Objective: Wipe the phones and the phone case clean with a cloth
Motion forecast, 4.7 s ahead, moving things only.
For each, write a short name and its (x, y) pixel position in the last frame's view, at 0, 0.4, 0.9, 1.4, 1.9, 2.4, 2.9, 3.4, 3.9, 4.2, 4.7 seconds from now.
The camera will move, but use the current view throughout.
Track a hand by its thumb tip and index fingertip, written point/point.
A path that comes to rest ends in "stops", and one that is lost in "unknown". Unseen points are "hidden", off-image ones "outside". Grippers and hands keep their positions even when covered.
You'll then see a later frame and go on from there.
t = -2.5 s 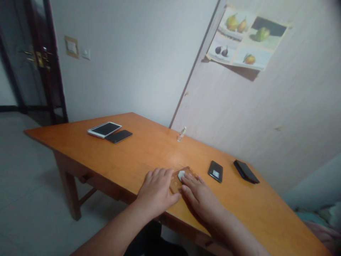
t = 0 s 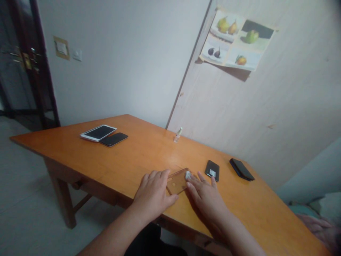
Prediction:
gray cleaning cloth: (188, 175) (188, 173) (177, 173) (182, 170) (179, 162) (196, 159) (193, 164) (196, 164) (189, 163) (183, 162) (187, 165)
clear phone case: (179, 182) (179, 182) (174, 184) (176, 180) (180, 166) (182, 167) (182, 168) (182, 169) (181, 169) (187, 166) (185, 167)
left hand: (175, 196)/(171, 174) (175, 196)/(171, 174) (173, 194)/(172, 176) (175, 192)/(172, 173) (179, 176)/(176, 165) stops
right hand: (187, 187)/(182, 180) (184, 183)/(181, 177) (177, 183)/(173, 177) (182, 174)/(179, 172) (179, 169)/(175, 165) (188, 168)/(186, 164) (189, 173)/(186, 176) (196, 165)/(192, 163) (188, 165)/(188, 171) (179, 169)/(174, 174) (184, 174)/(180, 175)

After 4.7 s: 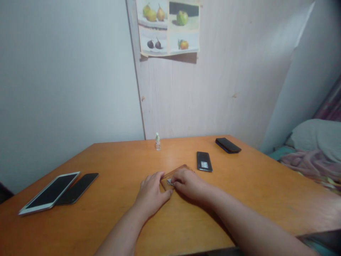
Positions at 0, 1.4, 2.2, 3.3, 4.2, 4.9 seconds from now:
gray cleaning cloth: (170, 182) (194, 186) stops
clear phone case: (175, 175) (172, 175) (172, 175) (158, 168) (170, 172) (169, 171)
black phone with white sticker: (204, 161) (199, 159) (198, 157) (178, 176) (170, 173) (170, 170)
left hand: (170, 191)/(165, 176) (164, 187)/(161, 175) (163, 187)/(162, 174) (150, 170)/(147, 165) (157, 171)/(156, 162) (157, 170)/(156, 160)
right hand: (176, 185)/(173, 188) (200, 167)/(202, 158) (202, 152)/(200, 157) (181, 163)/(184, 172) (177, 162)/(179, 168) (179, 161)/(183, 162)

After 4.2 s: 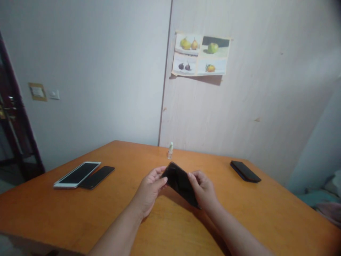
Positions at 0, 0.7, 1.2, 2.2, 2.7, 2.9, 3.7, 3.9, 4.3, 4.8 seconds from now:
clear phone case: (181, 183) (181, 182) (179, 178) (178, 175) (188, 173) (201, 169) (180, 175) (180, 175) (181, 176) (181, 185)
black phone with white sticker: (181, 184) (181, 182) (179, 178) (178, 175) (188, 173) (201, 169) (180, 175) (180, 175) (181, 176) (181, 185)
left hand: (169, 179)/(169, 169) (169, 178)/(170, 168) (183, 191)/(185, 182) (184, 197)/(184, 187) (184, 193)/(179, 179) (182, 190)/(179, 180) (175, 166)/(173, 168) (175, 165)/(173, 167) (166, 159)/(168, 163) (170, 163)/(170, 166)
right hand: (189, 175)/(189, 181) (191, 174)/(195, 177) (192, 173)/(193, 185) (184, 178)/(183, 182) (196, 170)/(195, 178) (201, 172)/(199, 176) (202, 168)/(191, 175) (192, 176)/(187, 182) (193, 177)/(189, 182) (191, 180)/(191, 187)

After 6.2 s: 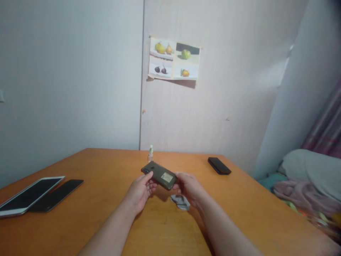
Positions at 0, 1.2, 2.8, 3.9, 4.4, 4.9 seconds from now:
clear phone case: (159, 176) (178, 172) (217, 162) (219, 168) stops
black phone with white sticker: (159, 176) (178, 172) (217, 162) (219, 168) stops
white phone: (31, 196) (31, 196) (31, 196) (31, 196) (31, 196) (38, 194)
left hand: (154, 174)/(153, 177) (167, 179)/(167, 183) (168, 184)/(168, 189) unknown

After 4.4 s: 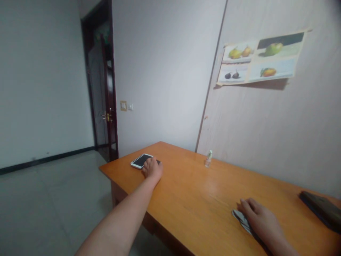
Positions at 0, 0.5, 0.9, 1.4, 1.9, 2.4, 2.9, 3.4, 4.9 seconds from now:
white phone: (142, 161) (144, 160) (154, 162) (191, 173) (198, 178) stops
white phone: hidden hidden (142, 160) (142, 160) (142, 160) (142, 160) (142, 160) (151, 159) (193, 164)
plain black phone: (158, 162) (158, 162) (158, 162) (158, 162) (159, 163) (183, 165) (191, 174) stops
left hand: (161, 163)/(157, 160) (147, 163)/(140, 161) (159, 164)/(150, 159) (197, 179)/(188, 172) (163, 168)/(157, 164) (181, 170)/(177, 165) (163, 162)/(158, 157) (154, 162)/(147, 159) (198, 169)/(189, 163)

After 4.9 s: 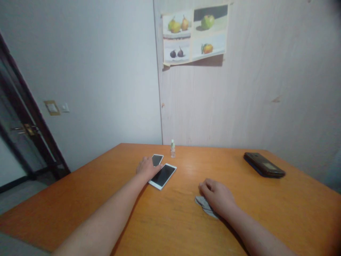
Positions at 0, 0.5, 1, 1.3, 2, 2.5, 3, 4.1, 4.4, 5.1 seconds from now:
gray cleaning cloth: (206, 206) (206, 206) (206, 206) (206, 206) (206, 206) (205, 205) (213, 192) (214, 182) (210, 186) (205, 180)
white phone: (163, 176) (163, 176) (167, 175) (171, 172) (198, 177) (193, 177) (195, 177) (199, 183) (202, 187) (202, 188)
left hand: (162, 165)/(153, 161) (158, 171)/(151, 165) (171, 175)/(162, 171) (175, 177)/(170, 170) (200, 173)/(196, 175) (196, 183)/(187, 176) (195, 191)/(191, 175) (200, 201)/(192, 186) (201, 205)/(195, 188) (204, 206)/(193, 189)
right hand: (202, 184)/(205, 194) (202, 184)/(205, 194) (202, 183)/(205, 193) (205, 177)/(208, 186) (213, 171)/(212, 179) (199, 194)/(203, 196) (213, 182)/(214, 185) (216, 177)/(216, 179) (213, 184)/(209, 184) (207, 189)/(203, 182)

